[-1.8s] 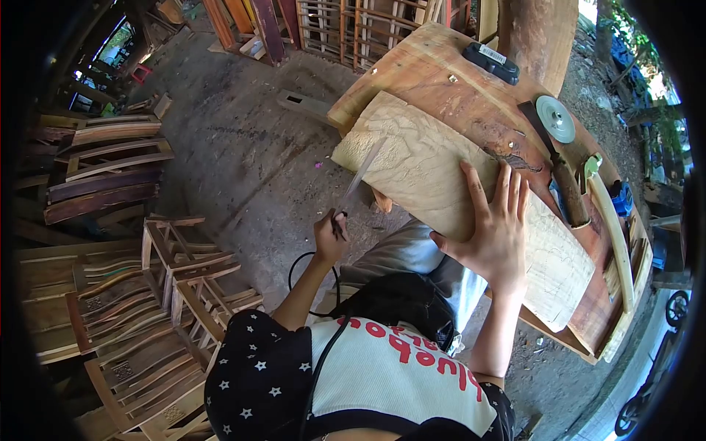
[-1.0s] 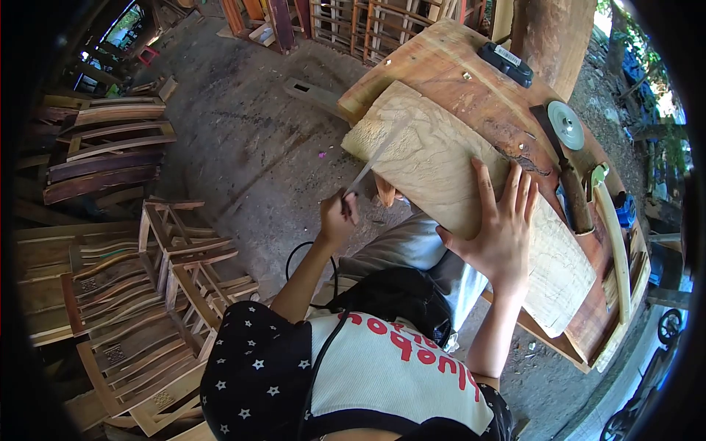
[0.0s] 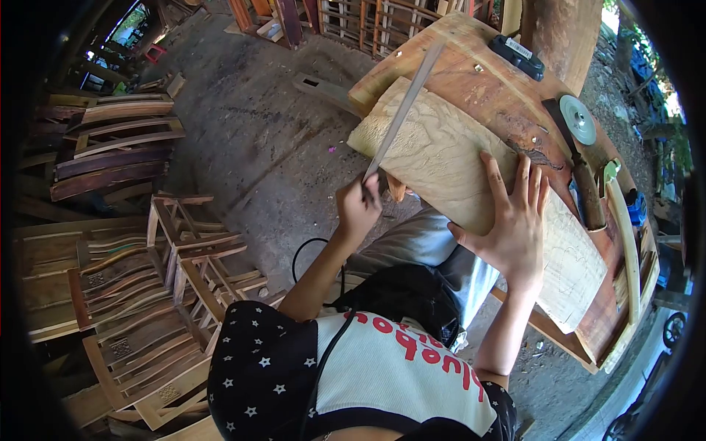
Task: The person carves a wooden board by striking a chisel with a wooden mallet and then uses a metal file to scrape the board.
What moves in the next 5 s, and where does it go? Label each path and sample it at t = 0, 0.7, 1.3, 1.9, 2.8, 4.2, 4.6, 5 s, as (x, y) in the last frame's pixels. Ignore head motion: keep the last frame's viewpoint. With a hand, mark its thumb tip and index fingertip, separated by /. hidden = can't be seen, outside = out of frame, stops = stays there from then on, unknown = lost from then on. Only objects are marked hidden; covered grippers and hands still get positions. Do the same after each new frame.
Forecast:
long flat metal file: (402, 114) (384, 158) (406, 110) (397, 145) (393, 128) (398, 124) (401, 122) (394, 128)
curved pale wooden board: (489, 189) (487, 188) (486, 186) (484, 185) (504, 183) (496, 179) stops
left hand: (375, 176)/(373, 180) (358, 190)/(356, 195) (380, 174)/(380, 178) (365, 187)/(363, 196) (371, 185)/(370, 192) (376, 169)/(375, 174) (374, 171)/(375, 175) (370, 180)/(370, 185)

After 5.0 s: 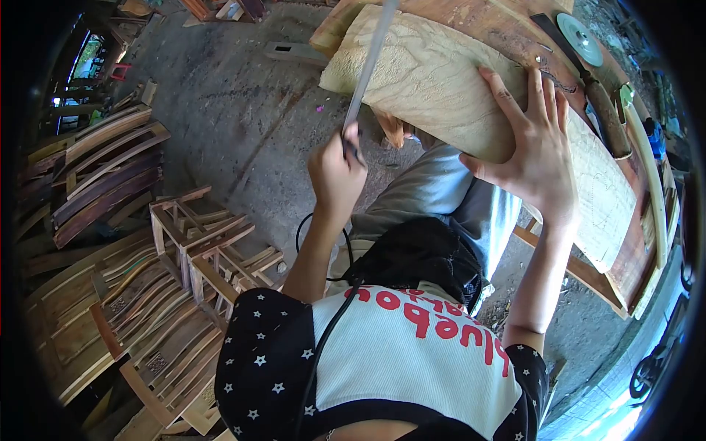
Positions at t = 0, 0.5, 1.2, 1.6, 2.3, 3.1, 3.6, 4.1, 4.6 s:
long flat metal file: (368, 66) (373, 66) (296, 148) (549, 160) (623, 285) (618, 257) (611, 262) (610, 264) (590, 274)
curved pale wooden board: (502, 107) (510, 102) (511, 103) (564, 172) (579, 180) (579, 191) (570, 193) (560, 187) (559, 187)
left hand: (353, 130)/(354, 135) (348, 124)/(344, 143) (302, 195)/(305, 199) (497, 198)/(503, 208) (565, 223)/(610, 210) (634, 250)/(639, 238) (636, 237)/(645, 215) (641, 207)/(638, 198) (641, 204)/(640, 191)
right hand: (477, 156)/(490, 72) (484, 139)/(503, 64) (468, 147)/(500, 68) (530, 257)/(543, 201) (572, 298)/(567, 293) (585, 277)/(583, 280) (573, 280)/(575, 279) (570, 282)/(572, 281) (545, 291)/(547, 290)

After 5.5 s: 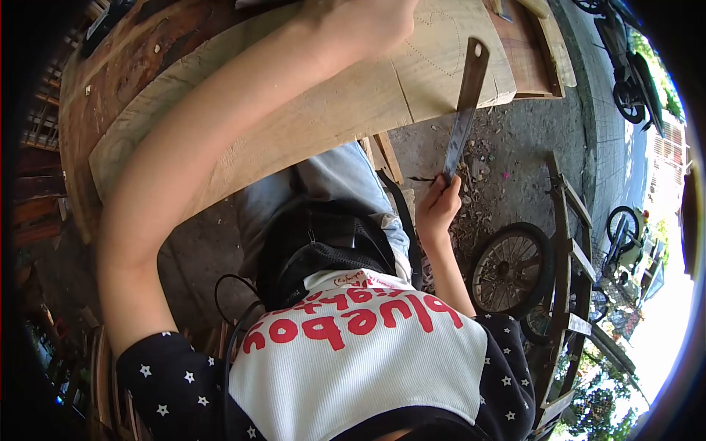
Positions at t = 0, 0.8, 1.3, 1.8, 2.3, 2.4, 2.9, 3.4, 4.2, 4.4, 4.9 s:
long flat metal file: (466, 110) (461, 121) (474, 79) (470, 72) (463, 91) (462, 109) (462, 79) (457, 73) (459, 86) (463, 89) (456, 73)
right hand: (439, 175)/(439, 174) (436, 178)/(435, 176) (441, 151)/(442, 150) (440, 137)/(441, 135) (436, 164)/(437, 165) (437, 176)/(438, 177) (446, 149)/(449, 148) (445, 142)/(448, 141) (442, 158)/(443, 158) (442, 158)/(443, 157) (444, 136)/(448, 137)

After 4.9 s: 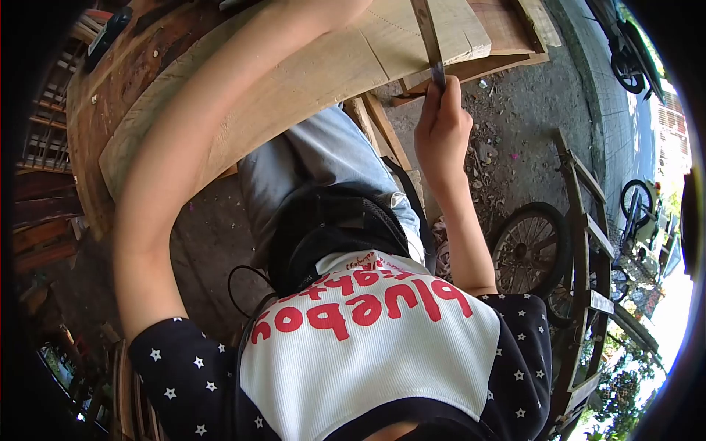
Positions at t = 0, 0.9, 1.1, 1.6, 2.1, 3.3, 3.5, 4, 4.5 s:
long flat metal file: (429, 39) (433, 82) (444, 46) (430, 82) (440, 91) (436, 129) (531, 102) (446, 36) (447, 39)
right hand: (428, 99)/(433, 100) (415, 127)/(414, 127) (417, 99)/(417, 104) (394, 111)/(393, 110) (403, 111)/(403, 110) (421, 162)/(421, 166) (468, 140)/(459, 140) (443, 114)/(441, 119) (442, 120)/(440, 126)

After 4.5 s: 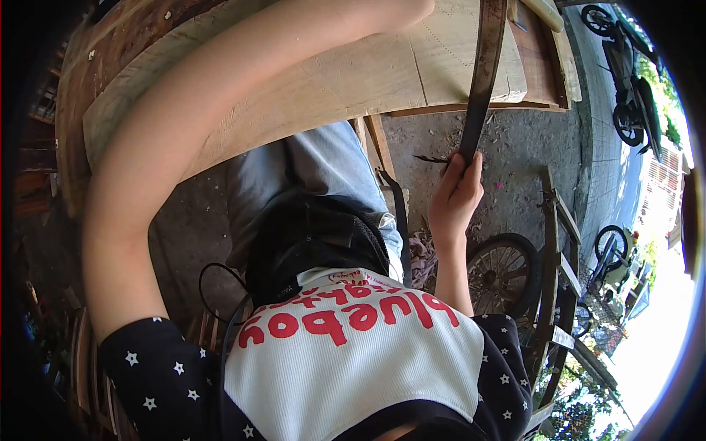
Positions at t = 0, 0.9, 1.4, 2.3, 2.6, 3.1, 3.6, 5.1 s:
long flat metal file: (483, 77) (453, 98) (444, 82) (430, 40) (434, 40) (433, 34) (418, 100) (427, 50)
curved pale wooden board: (307, 71) (321, 57) (333, 72) (328, 56) (329, 50) (329, 53) (329, 55) (333, 58)
right hand: (457, 157)/(453, 162) (434, 166)/(437, 162) (439, 135)/(443, 132) (426, 136)/(433, 132) (429, 132)/(437, 130) (424, 129)/(431, 127) (419, 159)/(425, 156) (425, 136)/(430, 133)

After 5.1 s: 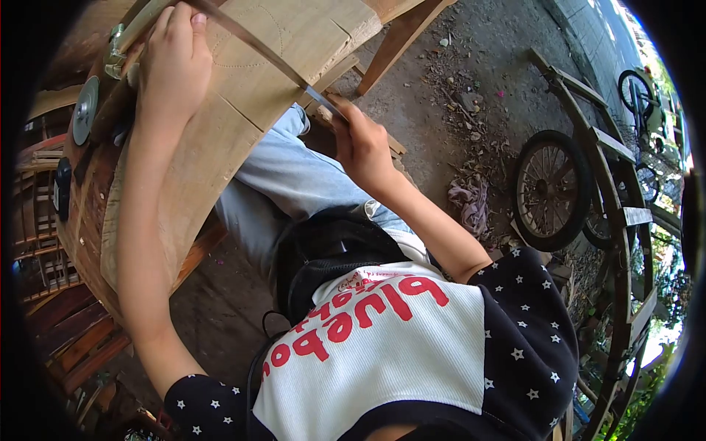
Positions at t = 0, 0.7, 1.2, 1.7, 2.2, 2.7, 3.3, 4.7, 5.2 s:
long flat metal file: (270, 57) (272, 50) (271, 68) (298, 87) (248, 58) (231, 46) (277, 80) (272, 55) (299, 86)
right hand: (334, 124)/(335, 119) (323, 117)/(324, 107) (336, 127)/(337, 122) (350, 140)/(353, 132) (324, 116)/(325, 106) (315, 115)/(318, 103) (350, 134)/(352, 128) (317, 114)/(319, 106) (344, 132)/(344, 129)

